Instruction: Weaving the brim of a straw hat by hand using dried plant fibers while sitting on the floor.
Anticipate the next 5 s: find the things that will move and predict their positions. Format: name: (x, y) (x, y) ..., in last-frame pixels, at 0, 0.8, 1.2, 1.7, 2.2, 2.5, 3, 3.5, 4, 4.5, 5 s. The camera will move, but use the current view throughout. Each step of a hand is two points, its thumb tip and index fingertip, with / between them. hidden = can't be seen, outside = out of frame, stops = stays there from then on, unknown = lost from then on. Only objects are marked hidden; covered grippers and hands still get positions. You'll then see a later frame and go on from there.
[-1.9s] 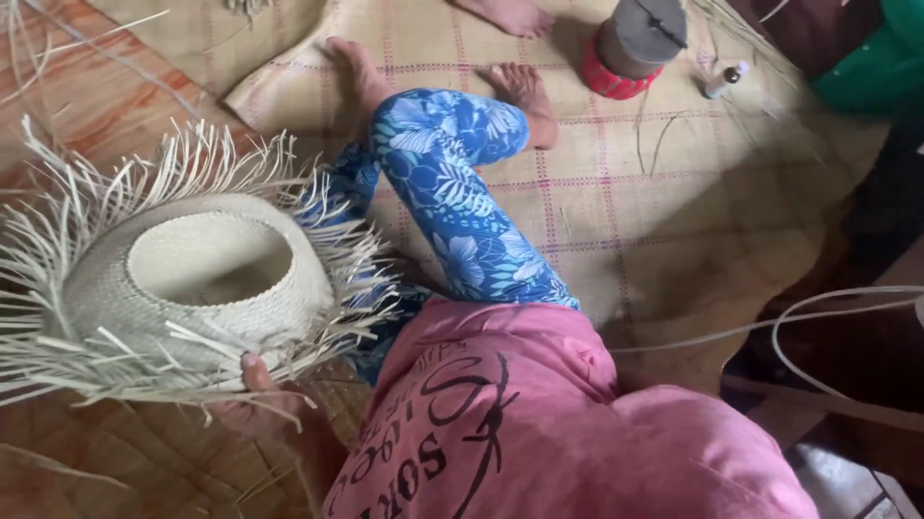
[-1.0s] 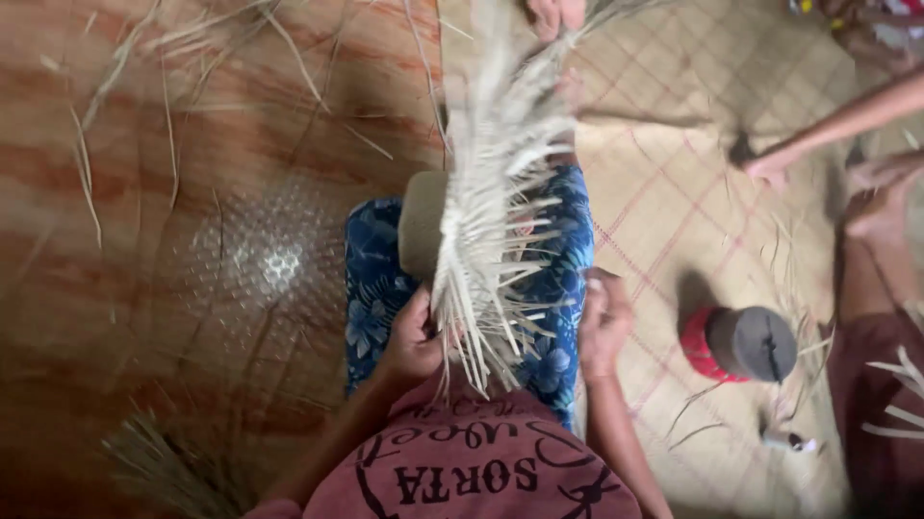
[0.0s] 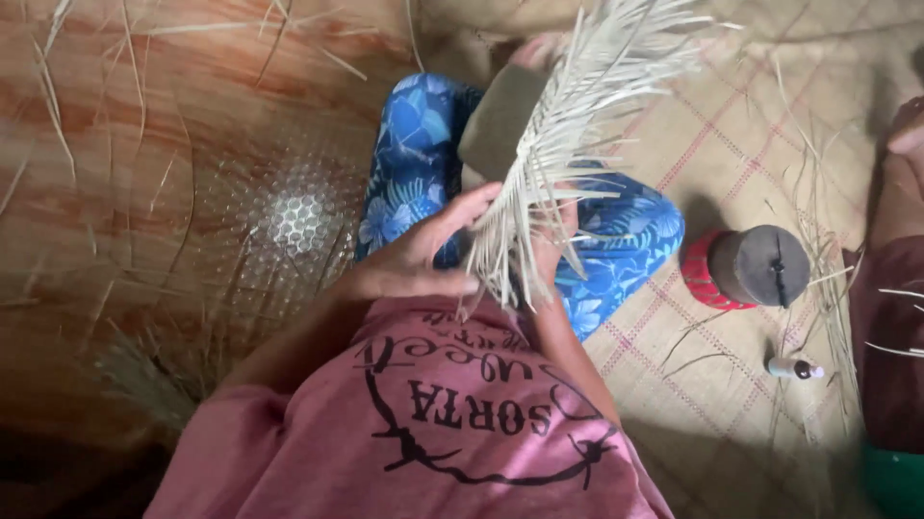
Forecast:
woven straw hat with fringed brim: (541, 137) (491, 146) (521, 144) (517, 141) (508, 142) (503, 137) (502, 124) (511, 146) (520, 151) stops
left hand: (478, 288)/(495, 184) (455, 192)/(454, 193) (497, 182)/(497, 173) (492, 192)/(495, 178) (489, 201)/(483, 189) (486, 192)/(481, 182) (481, 181)/(480, 174) (509, 231)/(522, 215) (527, 252)/(562, 240) (512, 254)/(537, 246) (470, 246)/(477, 245)
right hand: (544, 189)/(540, 195) (488, 208)/(486, 203) (564, 203)/(561, 191) (501, 215)/(496, 214) (479, 215)/(480, 229) (478, 226)/(477, 245) (497, 219)/(486, 227) (522, 235)/(512, 238) (567, 246)/(539, 238) (579, 223)/(550, 251) (593, 235)/(590, 248)

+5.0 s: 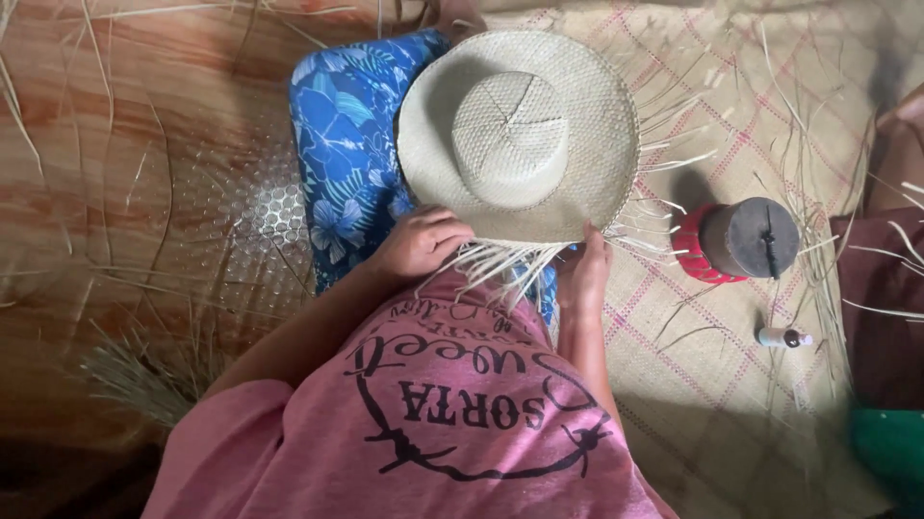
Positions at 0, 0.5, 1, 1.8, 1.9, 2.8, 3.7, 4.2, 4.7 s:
woven straw hat with fringed brim: (518, 138) (537, 142) (532, 147) (459, 150) (430, 136) (516, 120) (501, 120) (496, 116) (504, 108)
left hand: (467, 236)/(474, 235) (497, 238)/(503, 238) (488, 224)/(494, 227) (483, 166)/(481, 166) (466, 148)/(467, 147) (467, 178)/(470, 167) stops
right hand: (594, 220)/(592, 233) (513, 259)/(515, 257) (574, 248)/(571, 251) (511, 137)/(505, 124) (499, 115)/(494, 97) (494, 171)/(501, 170) (507, 160)/(512, 157) (488, 176)/(497, 167) (500, 170)/(502, 161)

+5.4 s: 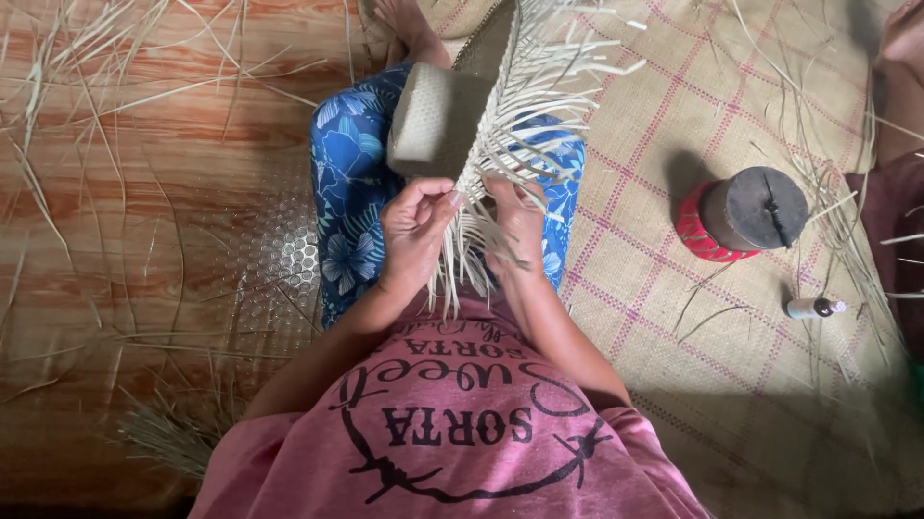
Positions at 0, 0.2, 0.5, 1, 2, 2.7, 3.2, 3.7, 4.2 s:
woven straw hat with fringed brim: (482, 123) (480, 120) (482, 113) (464, 101) (470, 122) (413, 134) (431, 135) (444, 131) (448, 130)
left hand: (461, 197)/(456, 183) (464, 192)/(461, 177) (466, 181)/(461, 173) (451, 154)/(450, 141) (455, 181)/(459, 170) (406, 187)/(400, 181) (408, 180)/(414, 183) (432, 191)/(432, 188) (440, 187)/(431, 180)
right hand: (493, 173)/(494, 171) (489, 175)/(491, 175) (496, 155)/(489, 152) (621, 170)/(639, 152) (458, 202)/(468, 208) (404, 218)/(409, 233) (431, 221)/(424, 232) (428, 222)/(428, 228) (430, 238)/(437, 250)

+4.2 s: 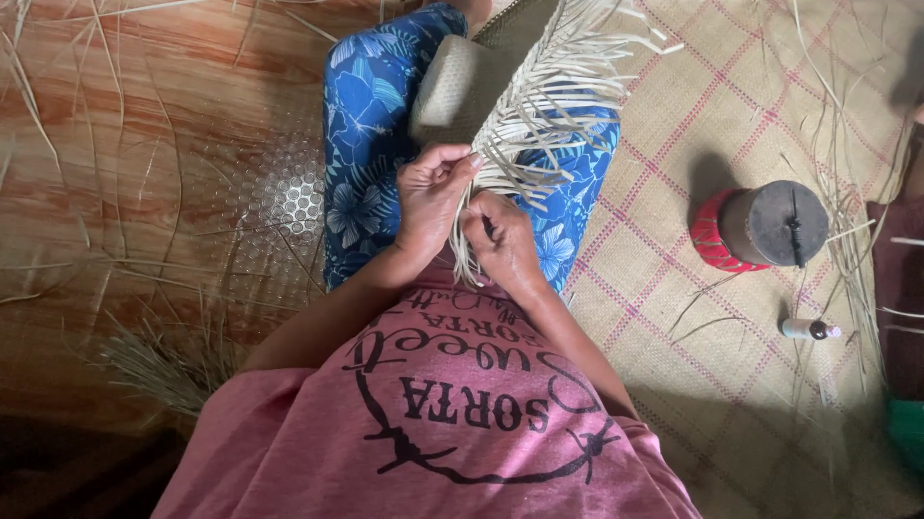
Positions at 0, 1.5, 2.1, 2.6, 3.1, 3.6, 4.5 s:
left hand: (483, 159)/(474, 150) (499, 160)/(495, 145) (486, 160)/(484, 152) (499, 159)/(495, 145) (501, 168)/(492, 150) (495, 167)/(487, 148) (478, 140)/(479, 127)
right hand: (463, 211)/(468, 225) (520, 148)/(526, 144) (515, 160)/(516, 155) (526, 146)/(529, 128) (523, 141)/(534, 133) (518, 148)/(526, 134) (604, 207)/(612, 196)

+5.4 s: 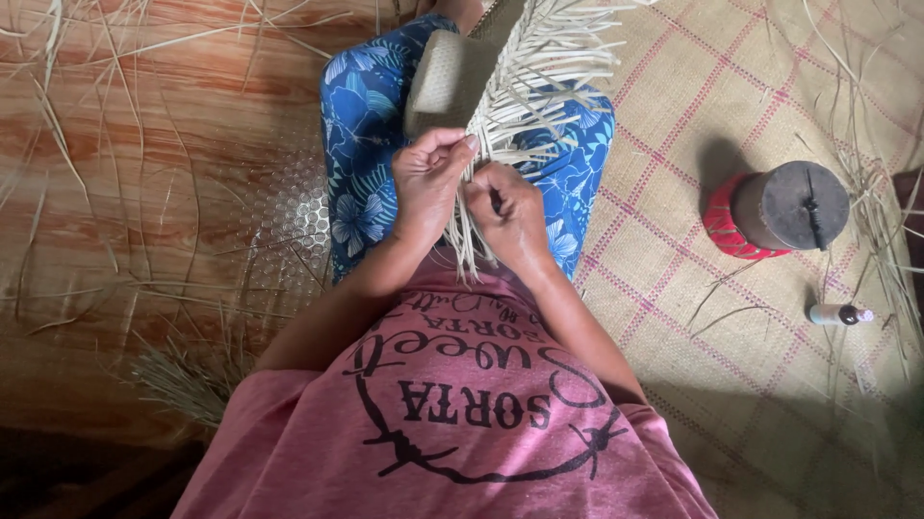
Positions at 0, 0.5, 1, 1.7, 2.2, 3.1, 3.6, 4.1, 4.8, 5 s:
right hand: (470, 183)/(472, 198) (489, 180)/(477, 189) (476, 176)/(475, 185) (559, 183)/(548, 203) (514, 138)/(521, 136) (504, 147)/(505, 138) (559, 135)/(569, 129) (508, 179)/(501, 173) (478, 182)/(475, 200) (471, 195)/(474, 213)

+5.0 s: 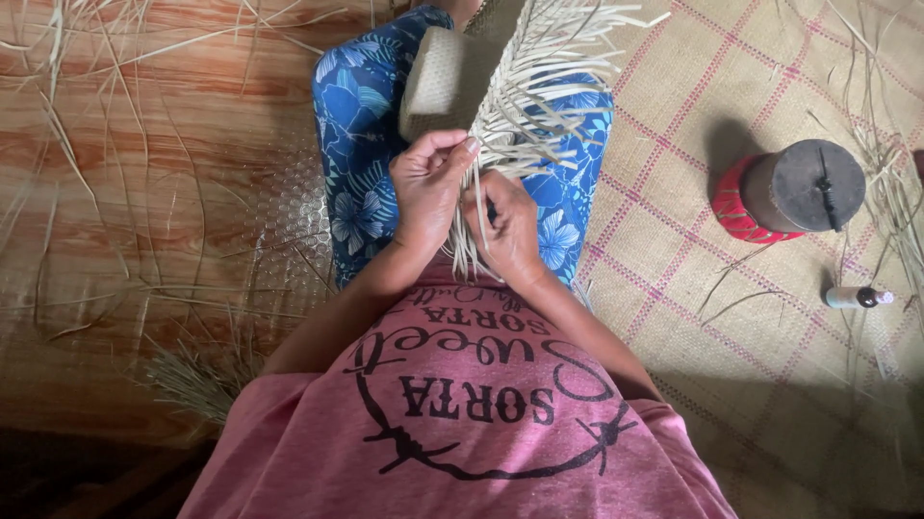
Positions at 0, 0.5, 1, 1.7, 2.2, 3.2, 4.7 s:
left hand: (479, 145)/(472, 133) (476, 142)/(476, 137) (459, 140)/(473, 147) (479, 147)/(474, 133) (485, 144)/(482, 133) (474, 166)/(473, 140) (469, 126)/(469, 116)
right hand: (465, 190)/(469, 209) (465, 199)/(469, 211) (503, 182)/(485, 195) (499, 143)/(514, 121) (505, 142)/(515, 128) (521, 107)/(520, 93) (489, 171)/(478, 188)

